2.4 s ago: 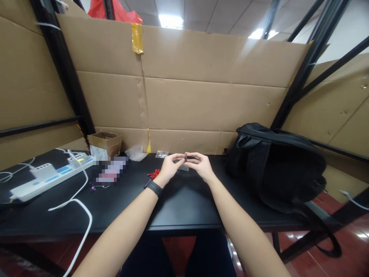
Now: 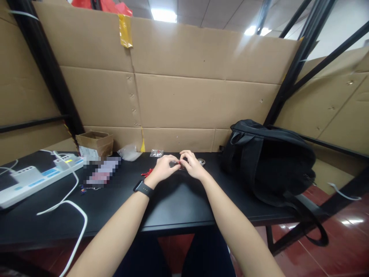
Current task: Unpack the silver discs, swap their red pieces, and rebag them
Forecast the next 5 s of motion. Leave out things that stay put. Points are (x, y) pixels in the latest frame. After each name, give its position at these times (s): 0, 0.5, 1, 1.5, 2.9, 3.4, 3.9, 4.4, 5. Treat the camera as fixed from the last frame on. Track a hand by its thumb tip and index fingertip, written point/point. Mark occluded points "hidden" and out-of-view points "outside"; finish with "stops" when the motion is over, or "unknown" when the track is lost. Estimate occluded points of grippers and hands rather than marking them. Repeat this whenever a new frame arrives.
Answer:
silver disc: (179, 165) (181, 177) (180, 179) (180, 179) (180, 179) (180, 179) (180, 179) (179, 181) (177, 181)
silver disc: hidden hidden (199, 162) (198, 157) (176, 160) (175, 160) (180, 166) (191, 173) (189, 174)
small red piece: (179, 163) (180, 173) (180, 178) (180, 178) (180, 178) (180, 178) (180, 178) (179, 178) (176, 177)
small red piece: hidden hidden hidden hidden (173, 160) (176, 160) (182, 163) (193, 170) (190, 171)
left hand: (180, 165)/(181, 167) (180, 173)/(181, 175) (154, 166)/(154, 165) unknown
right hand: (181, 160)/(181, 162) (199, 160)/(198, 157) (199, 164)/(199, 160) (197, 160)/(198, 155) (176, 161)/(177, 157) (179, 161)/(178, 162) (185, 160)/(183, 161) (196, 169)/(194, 170) (191, 173)/(190, 172)

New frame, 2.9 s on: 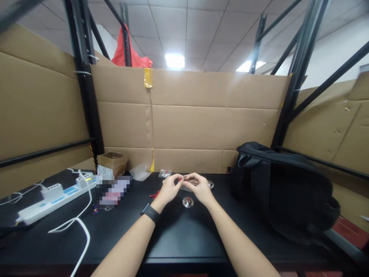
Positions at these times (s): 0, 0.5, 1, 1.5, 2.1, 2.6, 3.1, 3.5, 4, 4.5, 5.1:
silver disc: (188, 202) (188, 202) (188, 202) (188, 204) (185, 204) (183, 191) (179, 181) (183, 177) (185, 179) (194, 173) (203, 174)
silver disc: (184, 181) (184, 181) (188, 187) (199, 196) (197, 196) (199, 192) (192, 183) (186, 176) (186, 179) (196, 173) (204, 174)
small red piece: (188, 201) (188, 201) (188, 201) (188, 201) (184, 199) (181, 188) (177, 180) (182, 177) (183, 179) hidden hidden
small red piece: (182, 180) (184, 181) (190, 184) (201, 193) (198, 193) (200, 189) (195, 181) (190, 176) (188, 179) (198, 174) (207, 174)
left hand: (183, 179)/(184, 180) (184, 178)/(184, 178) (184, 182)/(186, 182) (190, 201)/(189, 202) (185, 198)/(184, 202) (181, 188)/(181, 190) (177, 177)/(177, 180) (184, 175)/(186, 178) (183, 178)/(183, 179) (180, 180)/(177, 173) unknown
right hand: (184, 182)/(185, 178) (187, 182)/(186, 183) (193, 181)/(191, 182) (204, 191)/(202, 192) (199, 195)/(198, 195) (200, 189)/(199, 189) (194, 180)/(193, 182) (189, 175)/(189, 175) (189, 180)/(187, 172) (193, 178)/(194, 169) (202, 179)/(202, 173)

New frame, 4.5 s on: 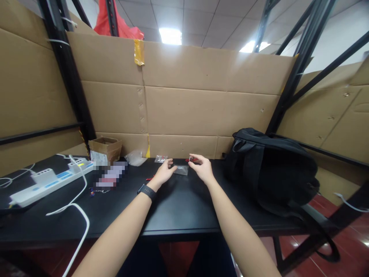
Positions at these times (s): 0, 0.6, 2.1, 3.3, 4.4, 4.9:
silver disc: (190, 159) (198, 160) (186, 173) (188, 173) (184, 173) (183, 168)
silver disc: (192, 159) (200, 161) (188, 173) (190, 172) (185, 173) (184, 168)
small red piece: (194, 160) (202, 161) (188, 173) (190, 172) hidden (182, 168)
right hand: (189, 163)/(190, 156) (197, 165)/(197, 159) (187, 178)/(189, 172) (186, 178)/(188, 172) (188, 173)/(188, 165) (188, 169)/(187, 166)

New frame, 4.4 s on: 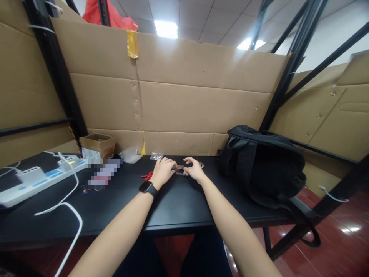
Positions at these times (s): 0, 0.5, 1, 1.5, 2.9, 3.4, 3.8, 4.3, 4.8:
silver disc: (180, 169) (179, 164) (180, 168) hidden hidden (182, 173) (177, 164) (170, 157) hidden
silver disc: (181, 169) (180, 164) (181, 168) hidden hidden (183, 172) (178, 164) (170, 156) (173, 156)
small red piece: hidden (178, 164) (179, 167) (179, 168) (180, 168) (182, 171) (180, 163) hidden hidden
small clear plastic bag: (180, 169) (180, 162) (181, 164) (179, 167) (179, 169) (181, 172) (176, 164) (169, 156) (171, 156)
left hand: (175, 169)/(178, 167) (174, 161)/(175, 162) (177, 163)/(177, 164) (176, 168)/(175, 168) (177, 173)/(178, 171) (178, 174)/(177, 168) (160, 159)/(159, 161) (143, 163)/(144, 161) (144, 162)/(142, 162)
right hand: (184, 169)/(184, 161) (184, 165)/(183, 162) (182, 165)/(183, 165) (183, 168)/(183, 167) (185, 167)/(182, 167) (184, 171)/(184, 167) (181, 167)/(178, 163) (174, 156)/(172, 153) (194, 164)/(191, 161)

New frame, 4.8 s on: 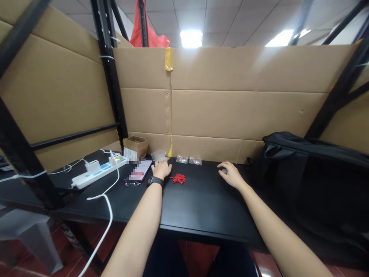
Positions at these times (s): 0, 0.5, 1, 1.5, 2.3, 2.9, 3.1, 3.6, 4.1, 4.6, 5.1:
silver disc: hidden (228, 172) (227, 174) (226, 173) (227, 168) (213, 168) (210, 169) stops
small clear plastic bag: (160, 158) (164, 152) (210, 175) (209, 179) stops
left hand: (171, 165)/(169, 164) (163, 154)/(164, 148) (206, 178)/(209, 170) (182, 168)/(182, 167) (183, 176)/(182, 176) (206, 169)/(205, 167) (208, 170)/(208, 170) (208, 171)/(208, 170) (211, 171)/(210, 170) stops
right hand: (220, 171)/(217, 168) (226, 174)/(225, 168) (225, 178)/(224, 168) (226, 177)/(223, 170) (226, 171)/(227, 164) (214, 175)/(213, 162) (211, 177)/(210, 164) stops

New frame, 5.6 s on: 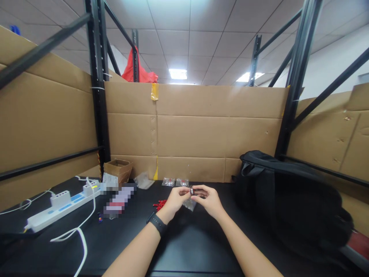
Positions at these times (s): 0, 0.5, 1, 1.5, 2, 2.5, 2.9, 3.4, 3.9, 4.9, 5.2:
silver disc: (191, 192) (192, 191) (192, 190) (191, 192) (194, 197) (176, 193) (175, 194) (173, 195) (173, 195) hidden hidden
small red piece: (190, 192) (191, 191) (190, 190) (193, 192) (194, 195) (175, 190) (174, 192) (173, 194) hidden hidden hidden
small clear plastic bag: (189, 204) (189, 204) (189, 204) (189, 204) (189, 204) (189, 204) (196, 204) (202, 204) (200, 205) (193, 190) (190, 188)
left hand: (195, 193)/(194, 192) (195, 192)/(195, 192) (191, 190)/(192, 190) (194, 192)/(194, 195) (194, 197)/(195, 196) (176, 190)/(176, 191) (188, 199)/(191, 196) (194, 211)/(198, 209) (192, 210)/(193, 205) (185, 193)/(184, 194) (185, 193)/(187, 193)
right hand: (192, 199)/(193, 189) (192, 199)/(193, 188) (192, 195)/(193, 188) (196, 191)/(193, 192) (195, 192)/(194, 194) (206, 196)/(198, 187) (201, 201)/(199, 198) (209, 201)/(208, 198) (206, 208)/(206, 204) (204, 202)/(203, 197) (194, 207)/(187, 202)

